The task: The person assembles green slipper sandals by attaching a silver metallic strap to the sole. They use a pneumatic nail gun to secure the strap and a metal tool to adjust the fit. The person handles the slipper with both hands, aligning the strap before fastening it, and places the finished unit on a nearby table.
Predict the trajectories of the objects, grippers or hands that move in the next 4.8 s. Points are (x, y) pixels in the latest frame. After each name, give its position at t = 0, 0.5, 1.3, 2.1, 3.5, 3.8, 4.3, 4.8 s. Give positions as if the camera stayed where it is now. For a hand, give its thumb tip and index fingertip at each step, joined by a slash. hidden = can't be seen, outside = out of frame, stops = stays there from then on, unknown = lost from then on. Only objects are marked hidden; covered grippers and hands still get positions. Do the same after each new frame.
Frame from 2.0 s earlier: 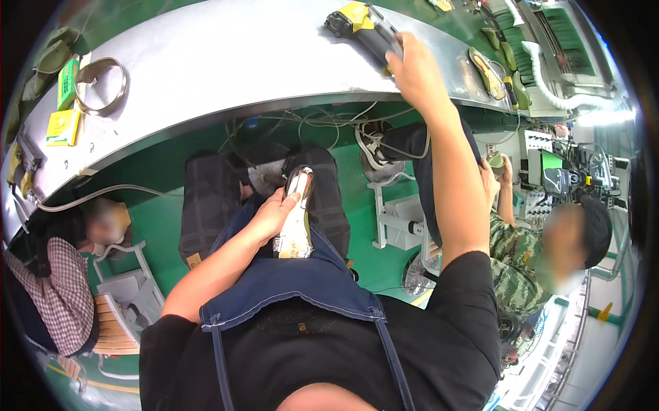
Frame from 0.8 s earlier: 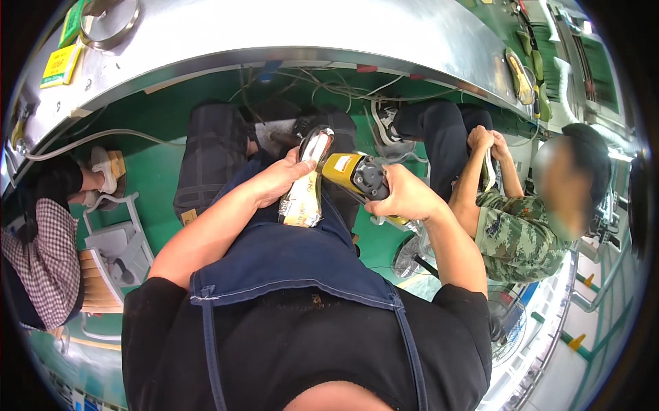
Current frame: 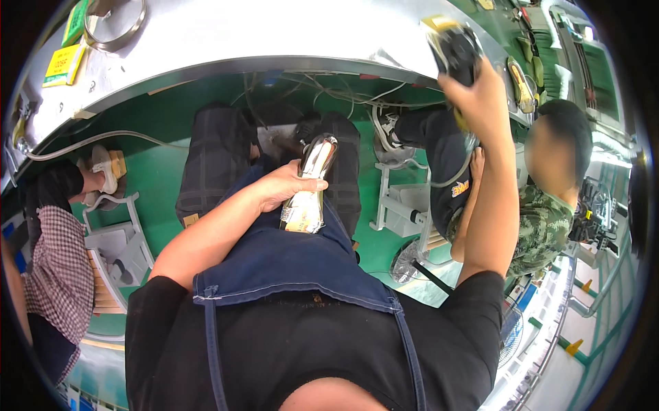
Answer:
yellow and black pneumatic nail gun: (455, 53) (424, 18) stops
sandal on green last with silver strap: (309, 185) (310, 189) (306, 170) (310, 189) (342, 160) (344, 153) (338, 148) (375, 151)
left hand: (324, 184)/(320, 171) (324, 187)/(321, 170) (314, 192)/(310, 99) (315, 217)/(310, 163) (338, 172)/(322, 118) (340, 166)/(323, 118) (340, 188)/(319, 124) (349, 159)/(363, 93)
right hand: (436, 77)/(452, 67) (370, 11)/(379, 1) (332, 234)/(343, 157) (314, 211)/(310, 148) (339, 154)/(325, 122) (361, 157)/(334, 112) (338, 187)/(338, 110) (350, 227)/(377, 124)

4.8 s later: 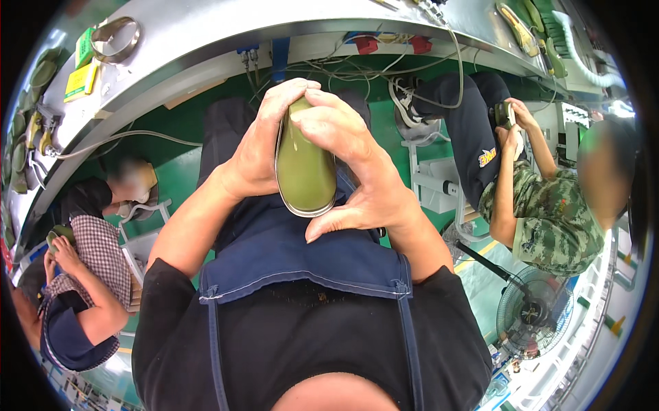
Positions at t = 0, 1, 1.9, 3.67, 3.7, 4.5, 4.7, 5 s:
sandal on green last with silver strap: (305, 159) outside outside outside stops
sandal on green last with glitter band: hidden hidden outside (137, 20) (137, 20) (137, 20) (137, 20) (139, 2)
silver metallic strap loop: (115, 40) (115, 40) (115, 40) (147, 53) (152, 48) (193, 23) (190, 25) (201, 12)
right hand: (307, 242)/(299, 126) outside outside (187, 50)/outside (170, 67)/(156, 2) outside outside (160, 55)/(147, 40)

